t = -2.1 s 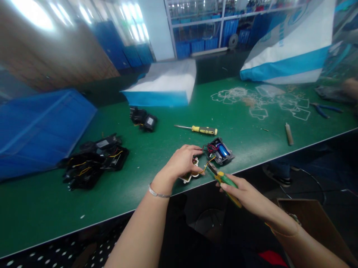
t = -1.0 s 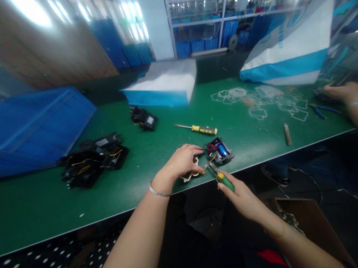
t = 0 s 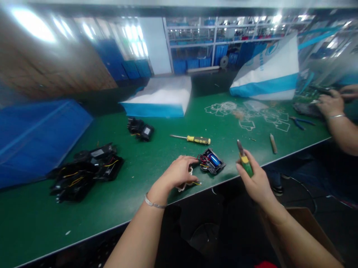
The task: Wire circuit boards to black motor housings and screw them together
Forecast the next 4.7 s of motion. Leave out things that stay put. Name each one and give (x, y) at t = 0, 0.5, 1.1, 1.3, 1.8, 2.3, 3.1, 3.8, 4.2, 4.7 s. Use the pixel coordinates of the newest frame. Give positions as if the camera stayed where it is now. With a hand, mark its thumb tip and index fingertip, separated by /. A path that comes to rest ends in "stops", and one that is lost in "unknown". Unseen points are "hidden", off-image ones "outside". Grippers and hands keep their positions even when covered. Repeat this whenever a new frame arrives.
green and yellow cutting pliers: (245, 161) (240, 149) stops
black motor housing: (212, 162) (212, 162) (219, 158) (222, 156) (220, 158) (220, 158) (219, 159) (218, 156) stops
circuit board in white case with wired battery: (186, 181) (185, 180) (177, 169) (167, 165) (186, 174) stops
left hand: (198, 182)/(199, 162) (197, 180)/(199, 162) (178, 172)/(184, 172) (167, 169)/(173, 168) (201, 155)/(202, 148) (214, 158)/(208, 153) (214, 157)/(215, 159) (225, 161)/(218, 170) (224, 160)/(221, 170) (226, 161)/(222, 166)
right hand: (237, 168)/(240, 152) (221, 155)/(225, 140) (215, 166)/(221, 146) (220, 165)/(225, 146) (219, 165)/(225, 146) (218, 164)/(224, 146) (218, 164)/(223, 147) (221, 162)/(223, 146) unknown

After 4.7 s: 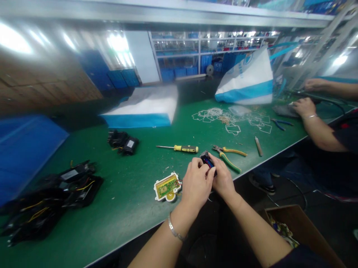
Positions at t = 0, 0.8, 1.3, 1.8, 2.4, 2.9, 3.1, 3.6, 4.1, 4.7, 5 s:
black motor housing: (208, 163) (207, 165) (204, 164) (189, 156) (179, 163) (177, 161) (178, 162) (177, 161) (175, 161) stops
left hand: (214, 170)/(210, 175) (200, 160)/(204, 170) (207, 178)/(209, 177) (187, 163)/(182, 148) (185, 156)/(187, 153) (182, 154)/(184, 152) (182, 155)/(184, 153) (181, 155)/(183, 153) (178, 153)/(179, 151) (178, 152)/(179, 151) (179, 156)/(180, 152)
right hand: (210, 170)/(210, 154) (212, 173)/(211, 160) (204, 166)/(203, 175) (197, 159)/(196, 163) (187, 163)/(186, 171) (185, 167)/(190, 179) (184, 169)/(190, 181) (182, 172)/(189, 183) (182, 170)/(186, 182) (181, 170)/(178, 168) (180, 172)/(183, 174)

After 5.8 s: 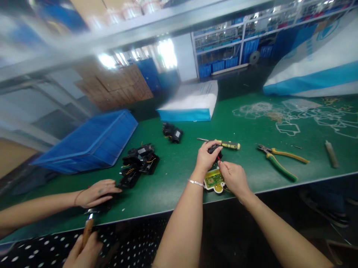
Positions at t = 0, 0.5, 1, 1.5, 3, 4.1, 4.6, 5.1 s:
black motor housing: (215, 153) (212, 154) (214, 154) (213, 157) (203, 162) (206, 159) (206, 152) (210, 162)
circuit board in white case with wired battery: (214, 180) (214, 180) (214, 180) (221, 186) (240, 172) stops
left hand: (221, 148)/(221, 143) (215, 144)/(215, 140) (205, 140)/(210, 137) (211, 141)/(211, 136) (204, 177)/(199, 152) (203, 148)/(205, 146) (209, 148)/(206, 144) (210, 145)/(210, 144)
right hand: (220, 162)/(224, 175) (220, 162)/(221, 173) (228, 169)/(225, 169) (225, 171)/(229, 174) (211, 177)/(206, 176) (211, 189)/(220, 197) unknown

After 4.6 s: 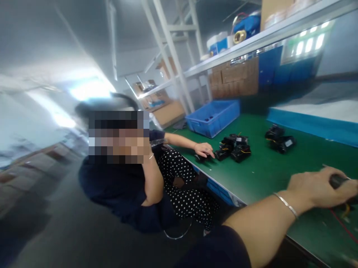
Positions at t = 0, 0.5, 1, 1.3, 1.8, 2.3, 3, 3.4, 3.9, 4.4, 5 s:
black motor housing: (342, 186) (344, 204) (357, 201) (355, 204) (354, 202) (332, 179) (341, 198) (343, 201) (345, 203) (356, 207) (330, 199)
left hand: outside/(350, 177) outside outside outside (345, 170)/(342, 172) (324, 146)/(343, 161) outside/(357, 179) outside outside outside (332, 163)/(352, 190)

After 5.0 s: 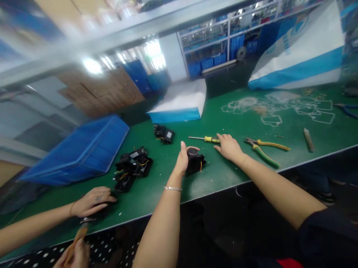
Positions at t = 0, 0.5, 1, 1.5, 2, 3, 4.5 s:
black motor housing: (195, 162) (203, 163) (209, 168) (208, 167) (207, 162) stops
yellow and black screwdriver: (212, 139) (254, 160) (258, 197) (250, 206) (242, 200) (240, 201) (246, 200)
left hand: (183, 143)/(199, 149) (211, 154)/(210, 159) (211, 165)/(215, 160) (208, 149)/(207, 158) (205, 147)/(203, 156) (205, 147)/(204, 156) (204, 149)/(204, 153)
right hand: (216, 145)/(217, 137) (256, 171)/(252, 168) (265, 206)/(257, 196) (256, 211)/(245, 206) (247, 203)/(238, 200) (247, 202)/(238, 199) (251, 195)/(242, 187)

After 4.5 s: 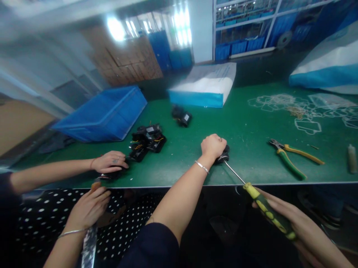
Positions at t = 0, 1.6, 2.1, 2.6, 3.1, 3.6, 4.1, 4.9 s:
yellow and black screwdriver: (260, 201) (256, 195) (294, 196) (270, 200) (248, 197) (247, 194) (246, 194) (244, 194)
left hand: (221, 140)/(220, 144) (222, 139)/(221, 145) (229, 140)/(212, 129) (211, 145)/(224, 145) (223, 137)/(218, 143) stops
right hand: (268, 198)/(256, 188) (265, 204)/(263, 186) (294, 206)/(297, 195) (276, 204)/(265, 196) (257, 201)/(247, 204) (254, 197)/(249, 204) (253, 197)/(248, 204) (252, 198)/(246, 202)

